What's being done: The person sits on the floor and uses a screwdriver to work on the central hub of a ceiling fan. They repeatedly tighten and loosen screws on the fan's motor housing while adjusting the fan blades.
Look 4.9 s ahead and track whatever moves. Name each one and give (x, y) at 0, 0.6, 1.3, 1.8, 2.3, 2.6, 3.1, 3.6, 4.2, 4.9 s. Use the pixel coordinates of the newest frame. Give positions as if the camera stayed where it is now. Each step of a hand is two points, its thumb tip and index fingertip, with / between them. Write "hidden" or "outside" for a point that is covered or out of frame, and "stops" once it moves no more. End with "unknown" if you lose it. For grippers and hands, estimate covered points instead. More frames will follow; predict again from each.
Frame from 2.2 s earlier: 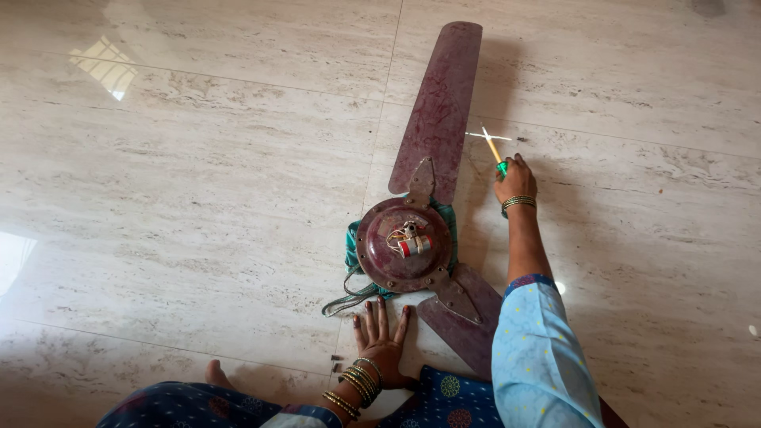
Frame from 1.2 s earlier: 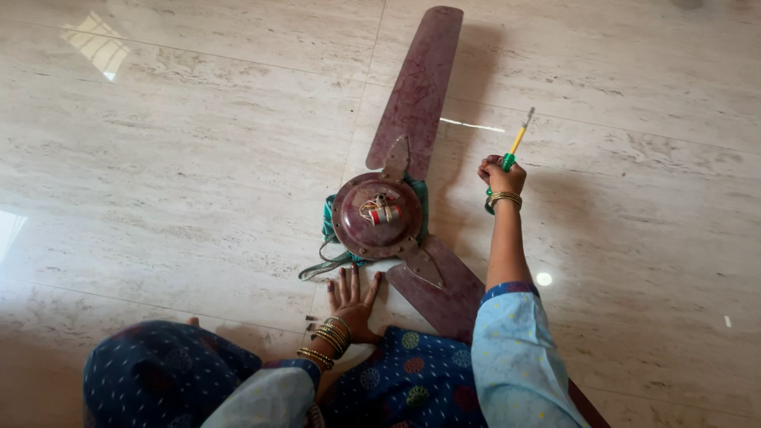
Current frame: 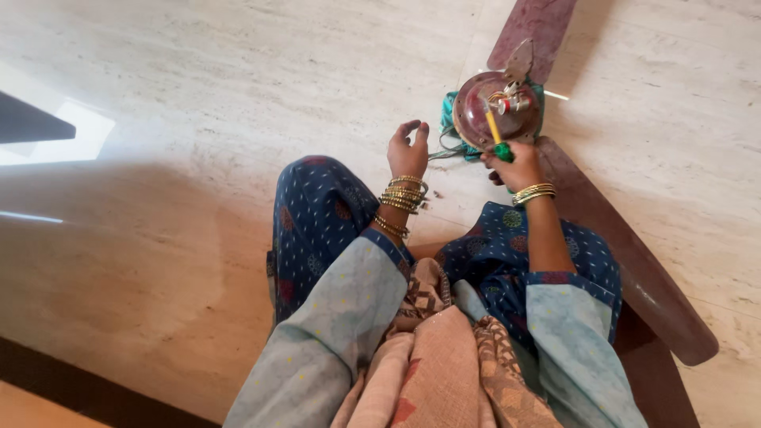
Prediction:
screwdriver with green handle and yellow shaft: (497, 138) (612, 145) (612, 147) (626, 161) (511, 161) (476, 179) (461, 179) (481, 191) stops
small dark screw: (422, 200) (422, 200) (422, 200) (422, 200) (422, 200) (422, 200) (422, 200) (479, 175) (555, 141) (546, 141)
left hand: (426, 123)/(419, 123) (480, 164)/(475, 133) (459, 190)/(447, 175) (442, 236)/(422, 241) (419, 216)/(407, 213) (417, 212)/(414, 209) (440, 236)/(439, 233) (440, 224)/(434, 223) (482, 192)/(488, 146) (487, 195)/(489, 146)
right hand: (486, 155)/(489, 152) (590, 158)/(600, 145) (590, 158)/(605, 148) (596, 171)/(606, 162) (522, 173)/(522, 158) (485, 190)/(486, 173) (458, 190)/(460, 177) (432, 205)/(432, 203) (557, 143)/(558, 135) (549, 141)/(551, 136)

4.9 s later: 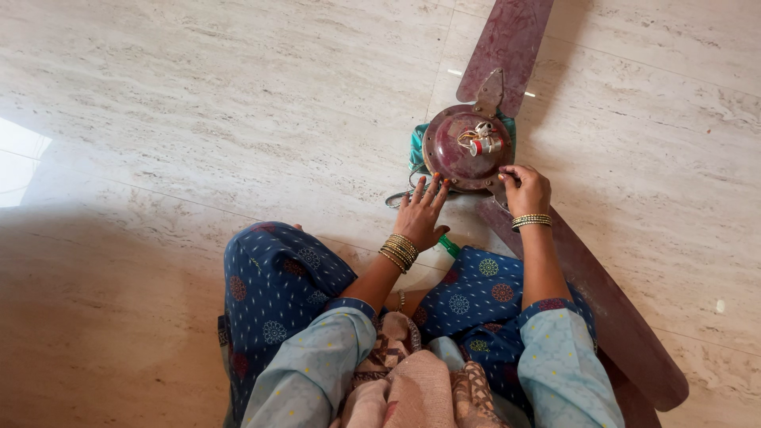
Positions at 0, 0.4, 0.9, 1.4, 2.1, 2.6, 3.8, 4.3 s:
screwdriver with green handle and yellow shaft: (447, 243) (447, 243) (447, 243) (447, 243) (447, 243) (447, 243) (447, 243) (421, 245)
left hand: (447, 230)/(445, 181) (445, 230)/(442, 180) (444, 232)/(441, 181) (440, 232)/(436, 180) (443, 228)/(440, 176) (444, 229)/(441, 176) (416, 191)/(401, 167) (412, 236)/(408, 201)
right hand: (503, 174)/(504, 168) (495, 172)/(501, 170) (492, 171)/(501, 167) (486, 170)/(496, 169) (488, 170)/(502, 164) (494, 166)/(500, 164) (445, 202)/(453, 199) (436, 244)/(439, 231)

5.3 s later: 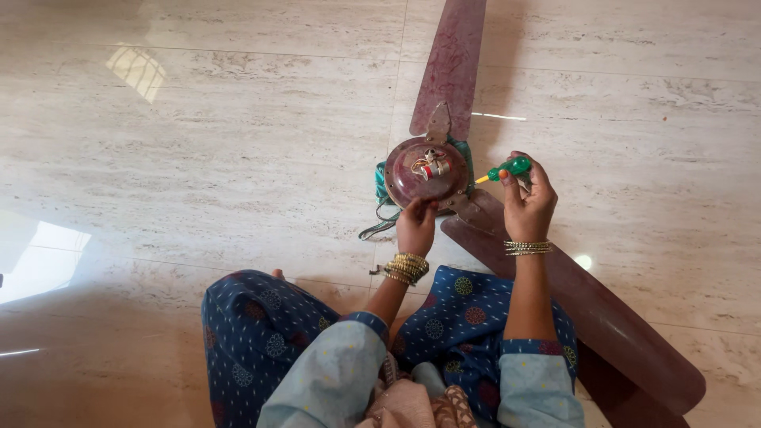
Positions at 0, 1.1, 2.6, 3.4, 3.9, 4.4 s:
screwdriver with green handle and yellow shaft: (496, 174) (481, 175) (477, 173) (476, 168) stops
left hand: (434, 203)/(433, 203) (430, 227)/(432, 228) (464, 169)/(469, 155) (488, 170)/(474, 157) (479, 169)/(481, 153) (482, 170)/(483, 156)
right hand: (503, 171)/(513, 154) (484, 173)/(492, 157) (490, 170)/(492, 143) (488, 164)/(490, 141) (478, 167)/(486, 145) (482, 163)/(492, 149)

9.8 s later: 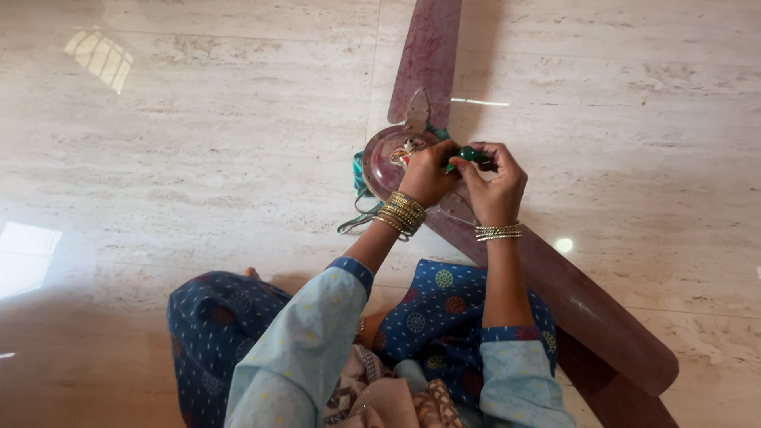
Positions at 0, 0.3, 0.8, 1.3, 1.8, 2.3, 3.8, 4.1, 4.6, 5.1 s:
right hand: (456, 157)/(471, 144) (456, 157)/(465, 143) (455, 159)/(465, 144) (455, 158)/(463, 139) (454, 157)/(466, 140) (453, 160)/(463, 140) (452, 163)/(456, 149) (450, 164)/(456, 149) (453, 168)/(459, 144) (459, 163)/(466, 150)

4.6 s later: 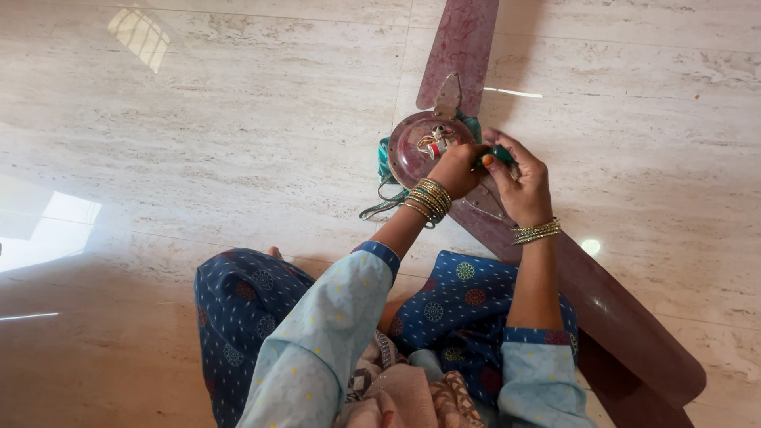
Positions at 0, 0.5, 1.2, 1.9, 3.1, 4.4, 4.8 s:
screwdriver with green handle and yellow shaft: (491, 157) (492, 153) (487, 151) (487, 150) (511, 145) (521, 148) (517, 150)
left hand: (486, 167)/(493, 150) (493, 167)/(492, 151) (490, 168)/(488, 151) (490, 169)/(489, 149) (484, 211)/(475, 177) unknown
right hand: (485, 154)/(494, 130) (491, 150)/(500, 137) (484, 149)/(494, 136) (484, 147)/(490, 133) (518, 136)/(529, 125) (523, 141)/(543, 120) (520, 142)/(537, 123)

